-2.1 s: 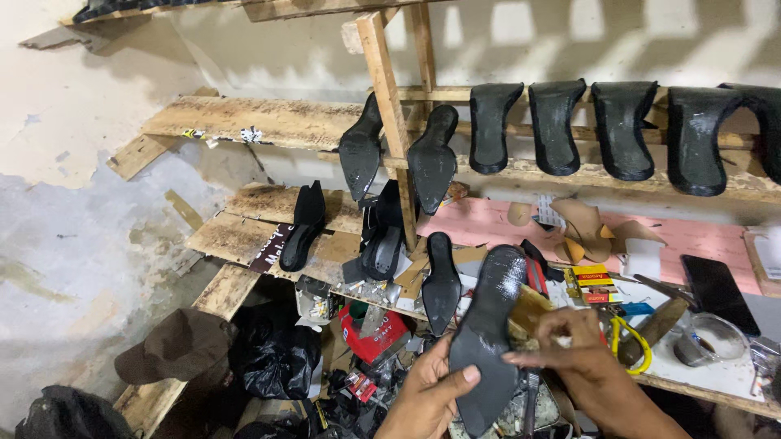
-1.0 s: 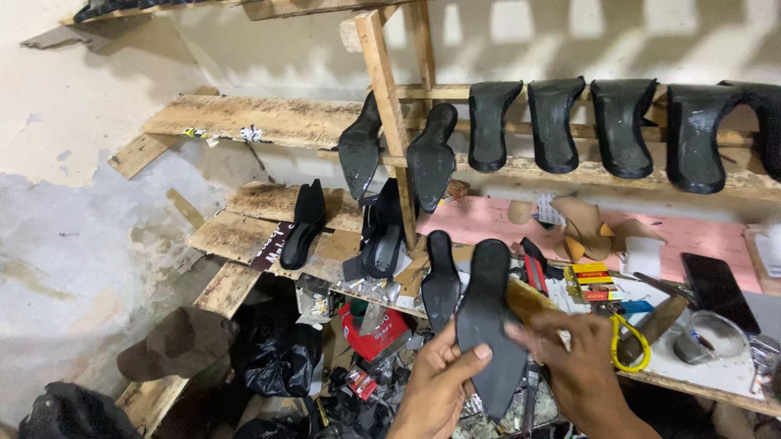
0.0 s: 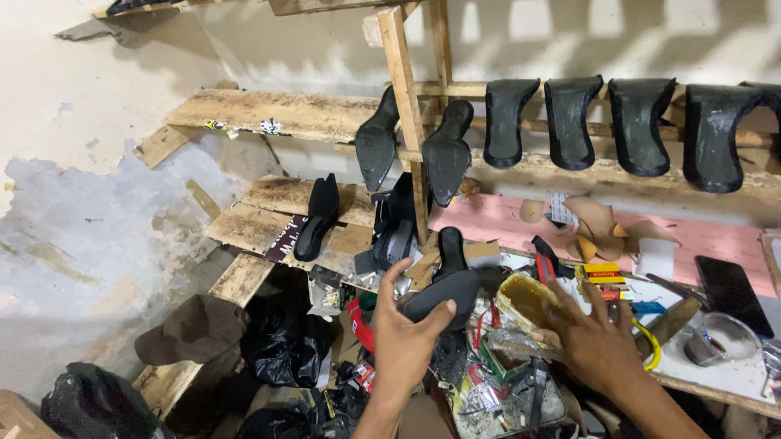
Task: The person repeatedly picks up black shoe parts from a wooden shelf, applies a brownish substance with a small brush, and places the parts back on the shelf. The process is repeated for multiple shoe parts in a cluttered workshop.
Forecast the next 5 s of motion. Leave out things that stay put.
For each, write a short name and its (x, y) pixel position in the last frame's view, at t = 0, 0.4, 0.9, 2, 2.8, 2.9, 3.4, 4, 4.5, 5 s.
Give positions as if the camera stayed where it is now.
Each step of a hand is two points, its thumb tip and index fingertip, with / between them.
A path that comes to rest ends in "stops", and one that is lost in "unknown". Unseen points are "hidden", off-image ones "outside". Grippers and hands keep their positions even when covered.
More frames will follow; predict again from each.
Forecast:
black pointed shoe sole: (442, 299) (497, 326) (520, 326) (511, 341) (376, 274) (318, 252) (301, 138) (337, 127) stops
left hand: (448, 309)/(413, 267) (502, 302)/(498, 275) (510, 291)/(516, 257) (498, 301)/(493, 273) (343, 264)/(341, 263) (263, 284)/(272, 276) (304, 188)/(308, 185) (342, 156)/(343, 154) (327, 212)/(300, 207) (323, 250)/(304, 241)
right hand: (542, 333)/(545, 298) (559, 314)/(543, 292) (580, 305)/(532, 286) (577, 289)/(527, 253) (544, 332)/(499, 309) (572, 335)/(530, 307) (571, 334)/(571, 309) (573, 336)/(576, 312) (581, 340)/(585, 317) (588, 343)/(591, 318)

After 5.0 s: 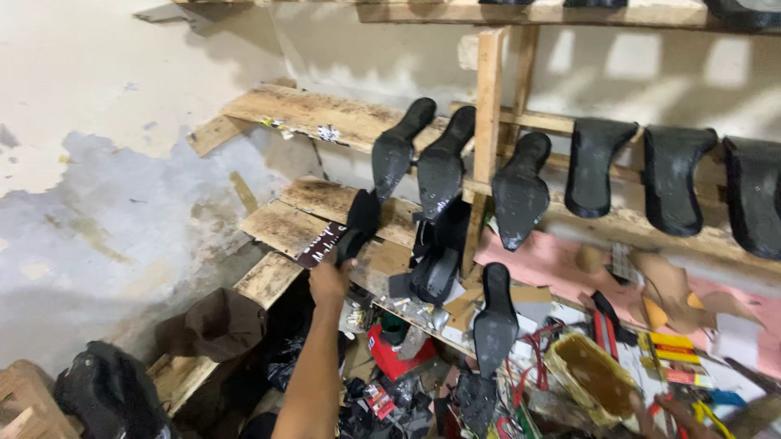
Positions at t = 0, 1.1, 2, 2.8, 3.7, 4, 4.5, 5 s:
black pointed shoe sole: (354, 232) (541, 414) (587, 428) outside (513, 413) (525, 409) (567, 423) (556, 414)
left hand: (353, 261)/(335, 248) (534, 402)/(519, 357) (555, 425)/(551, 385) (540, 419)/(559, 397) (490, 396)/(496, 386) (499, 409)/(498, 389) (525, 427)/(533, 404) (516, 414)/(523, 392)
right hand: (631, 414)/(639, 387) (600, 393)/(595, 371) (623, 418)/(593, 386) (619, 426)/(588, 395) (572, 400)/(581, 355) (600, 387)/(586, 361) (617, 420)/(561, 370) (617, 432)/(556, 371)

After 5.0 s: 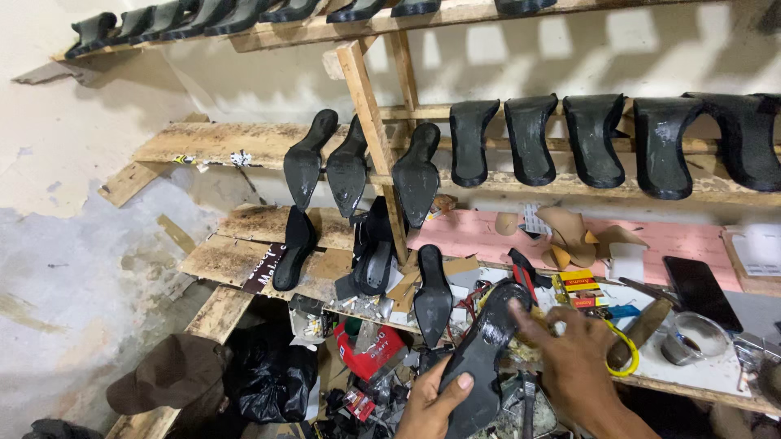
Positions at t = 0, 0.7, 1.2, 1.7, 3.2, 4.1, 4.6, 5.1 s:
black pointed shoe sole: (482, 360) (481, 353) (474, 338) (472, 324) (503, 371) (437, 347) (472, 358) (509, 350)
left hand: (466, 374)/(474, 354) (477, 382)/(472, 340) (471, 356)/(469, 324) (478, 339)/(467, 307) (500, 338)/(501, 309) (394, 369)/(398, 353) (461, 410)/(449, 365) (494, 405)/(490, 344)
right hand: (555, 366)/(495, 327) (523, 349)/(502, 331) (519, 360)/(499, 353) (538, 380)/(509, 358) (560, 326)/(513, 303) (525, 347)/(519, 320) (566, 341)/(540, 318) (564, 365)/(495, 330)

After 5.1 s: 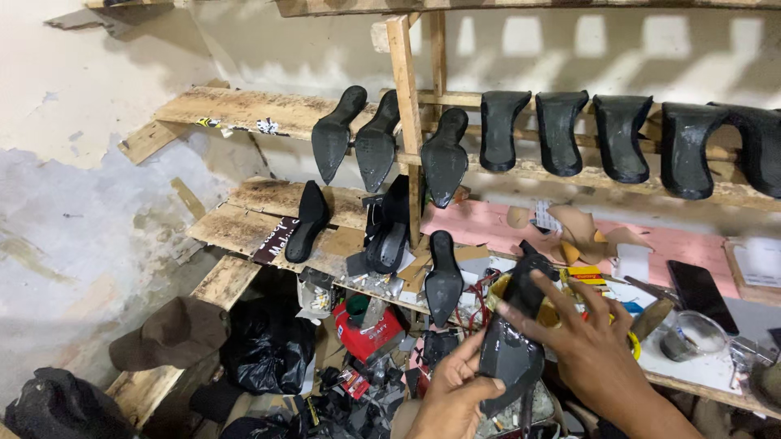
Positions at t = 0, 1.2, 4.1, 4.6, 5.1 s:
black pointed shoe sole: (515, 335) (285, 163) (294, 123) stops
black pointed shoe sole: (307, 222) hidden (315, 221) (341, 239) (309, 258)
left hand: (497, 385)/(495, 329) (286, 192)/(278, 176) (333, 250)/(294, 243) (349, 272)/(321, 247) (298, 283)/(303, 280)

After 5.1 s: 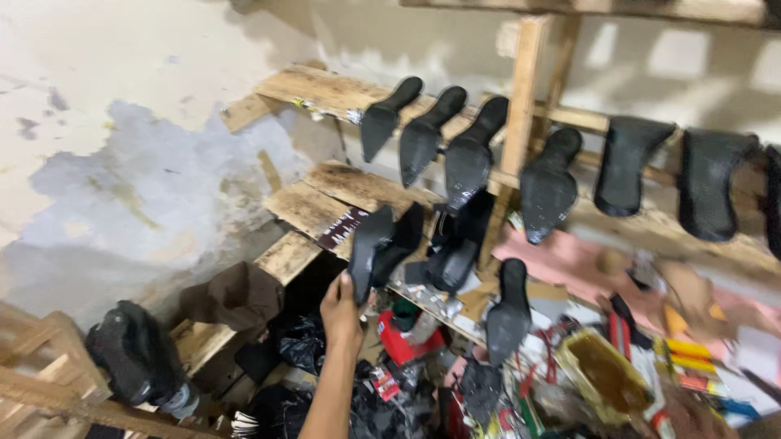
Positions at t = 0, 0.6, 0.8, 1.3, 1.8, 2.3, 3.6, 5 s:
black pointed shoe sole: (369, 252) (498, 348) (525, 354) (567, 381) (568, 371) (545, 338) (505, 322) (494, 359)
left hand: (353, 276)/(358, 273) (500, 407)/(484, 365) (526, 411)/(510, 368) (548, 433)/(532, 373) (549, 422)/(545, 366) (550, 391)/(533, 345) (480, 335)/(445, 293) (483, 420)/(474, 379)

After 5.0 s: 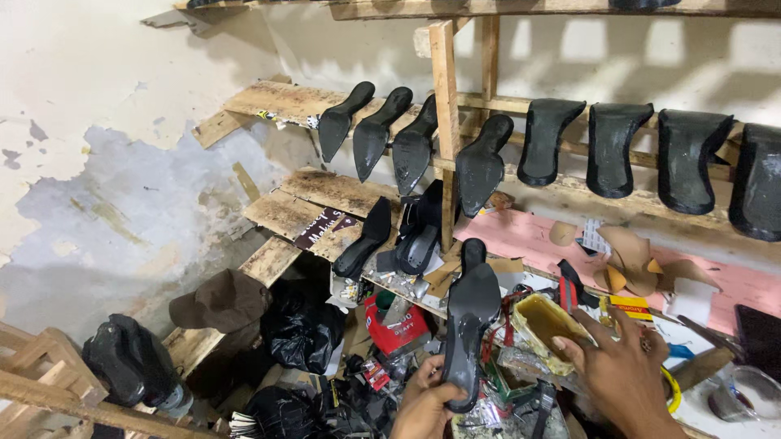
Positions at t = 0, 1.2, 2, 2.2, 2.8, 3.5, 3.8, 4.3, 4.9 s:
black pointed shoe sole: (469, 335) (512, 314) (524, 324) (500, 309) (475, 351) (514, 350) (521, 354) stops
left hand: (460, 391)/(453, 357) (470, 319)/(497, 323) (503, 385)/(507, 332) (489, 369)/(487, 319) (462, 396)/(460, 355) (487, 397)/(489, 355) (493, 400)/(493, 358) (492, 402)/(498, 356) (495, 398)/(500, 352)
right hand: (561, 352)/(569, 335) (563, 369)/(499, 366) (581, 334)/(509, 321) (572, 374)/(500, 355) (548, 351)/(558, 322) (574, 350)/(550, 315) (608, 348)/(546, 290) (605, 347)/(527, 309) (603, 327)/(533, 294)

